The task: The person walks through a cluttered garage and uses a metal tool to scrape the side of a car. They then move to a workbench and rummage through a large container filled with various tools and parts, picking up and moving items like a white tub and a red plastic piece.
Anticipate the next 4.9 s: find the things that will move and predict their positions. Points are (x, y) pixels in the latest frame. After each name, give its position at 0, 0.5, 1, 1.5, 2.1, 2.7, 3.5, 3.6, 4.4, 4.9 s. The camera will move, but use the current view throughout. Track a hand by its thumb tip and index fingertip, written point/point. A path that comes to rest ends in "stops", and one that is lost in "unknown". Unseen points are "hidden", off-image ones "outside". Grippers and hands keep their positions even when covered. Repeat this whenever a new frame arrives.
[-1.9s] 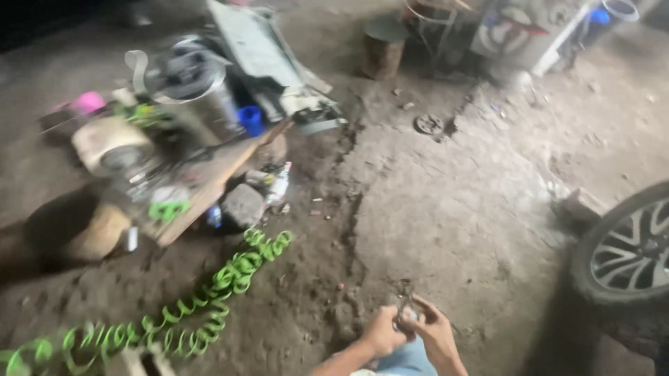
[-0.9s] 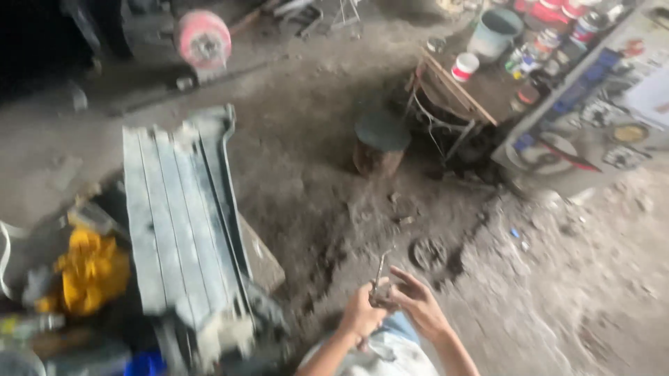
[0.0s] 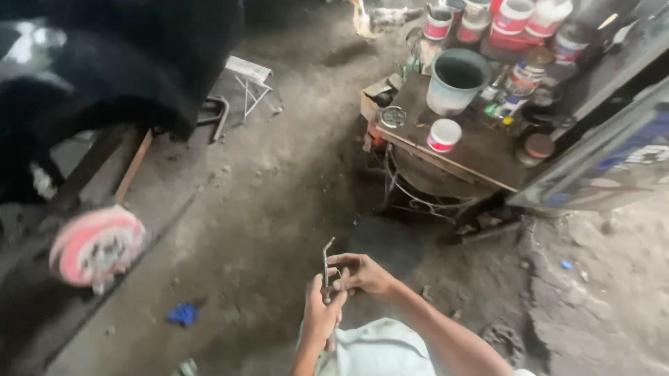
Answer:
metal tool with long bent tip: (326, 278) (308, 117) (324, 8) outside outside outside stops
small metal hex key: (339, 274) (334, 102) (331, 7) outside outside outside outside (342, 3) (344, 129) (399, 257)
left hand: (346, 298)/(337, 277) (314, 119)/(314, 114) (331, 9)/(334, 12) outside outside outside outside outside/(340, 3) (343, 124)/(338, 128) (405, 242)/(398, 243)
right hand: (338, 292)/(328, 270) (316, 122)/(317, 121) (317, 6)/(319, 17) outside outside outside outside/(351, 1) (339, 2)/(341, 12) (342, 144)/(342, 151) (397, 278)/(396, 281)

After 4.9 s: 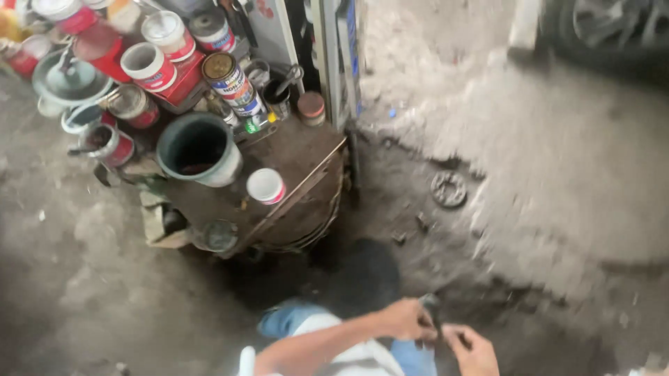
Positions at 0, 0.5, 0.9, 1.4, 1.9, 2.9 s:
small metal hex key: (437, 326) (553, 291) (534, 225) (477, 97) hidden hidden
left hand: (437, 329)/(433, 335) (562, 301)/(560, 305) (536, 228)/(531, 229) (473, 96)/(473, 96) (368, 47)/(365, 50) outside
right hand: (451, 328)/(450, 326) (562, 292)/(554, 285) (535, 218)/(548, 231) (477, 96)/(474, 101) outside outside

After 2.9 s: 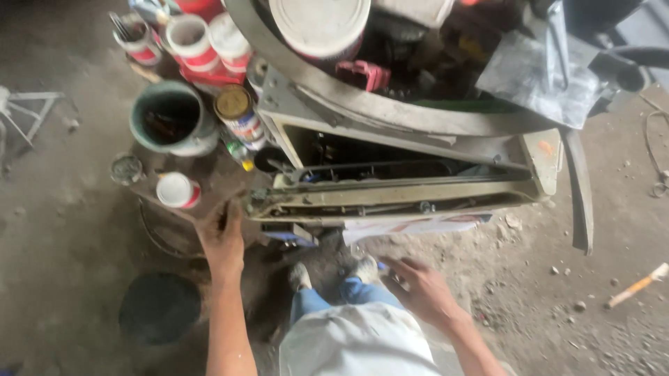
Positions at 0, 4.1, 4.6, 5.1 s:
white tub with red label: (320, 19) (320, 19) (320, 19) outside
left hand: (232, 202)/(232, 193) (218, 157)/(207, 169) (342, 33)/outside outside

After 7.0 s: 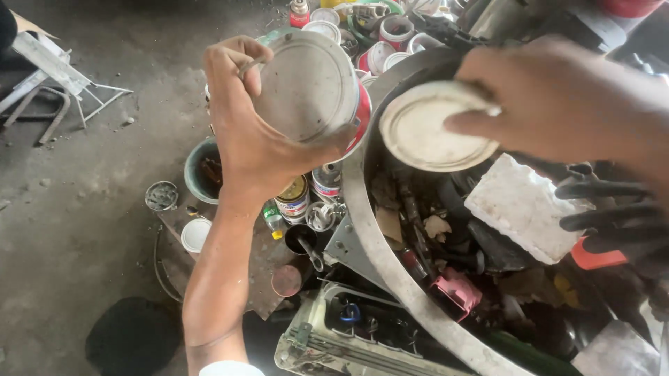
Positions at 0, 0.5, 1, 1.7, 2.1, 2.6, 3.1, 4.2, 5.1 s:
small metal hex key: (251, 66) (263, 71) (333, 51) hidden hidden hidden hidden hidden hidden
white tub with red label: (309, 92) (318, 99) (405, 82) (537, 105) (454, 98) (381, 108) (371, 110) (354, 103) (347, 106)
tub with cream lid: (439, 126) (495, 74) (482, 108) (618, 161) (531, 133) (473, 114) (454, 115) (437, 99) (428, 91)
red plastic piece: (458, 292) (458, 292) (458, 292) (458, 292) (458, 292) (458, 292) (502, 222) hidden (532, 306)
yellow disc with red center: (389, 225) (389, 225) (389, 225) (389, 225) (389, 225) (389, 225) (389, 225) (389, 225) (445, 151)
left hand: (344, 128)/(260, 76) (350, 131)/(269, 87) (433, 137)/(345, 65) (551, 111)/(481, 42) (410, 97)/(417, 62) (335, 126)/(368, 84) (327, 124)/(358, 95) (319, 122)/(343, 87) (308, 129)/(327, 94)
right hand: (458, 133)/(472, 104) (501, 77)/(512, 52) (482, 78)/(472, 50) (537, 158)/(618, 96) (603, 79)/(516, 45) (508, 197)/(531, 110) (494, 261)/(464, 193) (459, 287)/(428, 249) (461, 153)/(453, 132)

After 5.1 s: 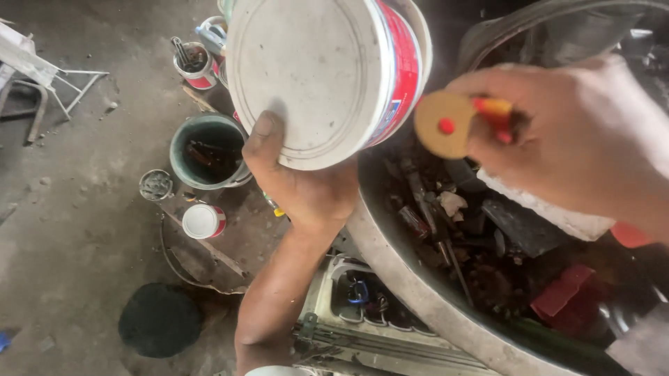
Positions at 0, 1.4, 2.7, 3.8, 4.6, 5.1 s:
white tub with red label: (318, 75) (343, 53) (319, 66) (293, 54) (288, 64) (284, 63)
tub with cream lid: (418, 47) hidden (410, 48) (390, 30) (392, 42) (391, 48)
white foam block: (549, 212) (549, 212) (549, 212) hidden (405, 116) (405, 116)
yellow disc with red center: (446, 125) hidden hidden (353, 169) stops
round blue tape measure: hidden (470, 179) (384, 196) stops
left hand: (264, 120)/(289, 64) (295, 107)/(308, 77) (275, 115)/(290, 63) (274, 114)/(262, 59) (244, 121)/(270, 54) (290, 149)/(261, 103)
right hand: (468, 123)/(457, 96) (450, 198)/(451, 155) (420, 197)/(416, 154) unknown

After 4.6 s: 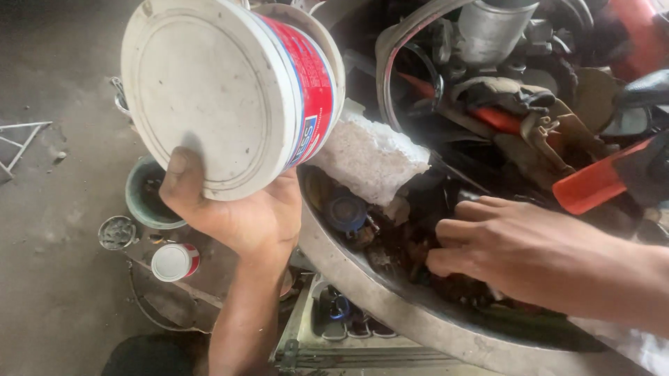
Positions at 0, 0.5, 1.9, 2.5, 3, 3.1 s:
white tub with red label: (222, 96) (216, 95) (216, 101) (226, 107) (231, 118) (230, 118)
tub with cream lid: (322, 61) (323, 66) (314, 81) (314, 85) (310, 89) (308, 88)
red plastic piece: (510, 272) (510, 272) (490, 259) (497, 254) (465, 263) (465, 263)
small wire brush with metal shank: hidden (413, 162) (325, 180) stops
left hand: (181, 161)/(203, 87) (238, 181)/(200, 138) (143, 179)/(186, 102) (150, 191)/(191, 108) (166, 199)/(208, 127) (167, 198)/(209, 126)
right hand: (477, 272)/(435, 254) (403, 149)/(397, 122) (473, 261)/(447, 202) (480, 250)/(463, 230) (554, 306)/(526, 299) (559, 306)/(545, 303)

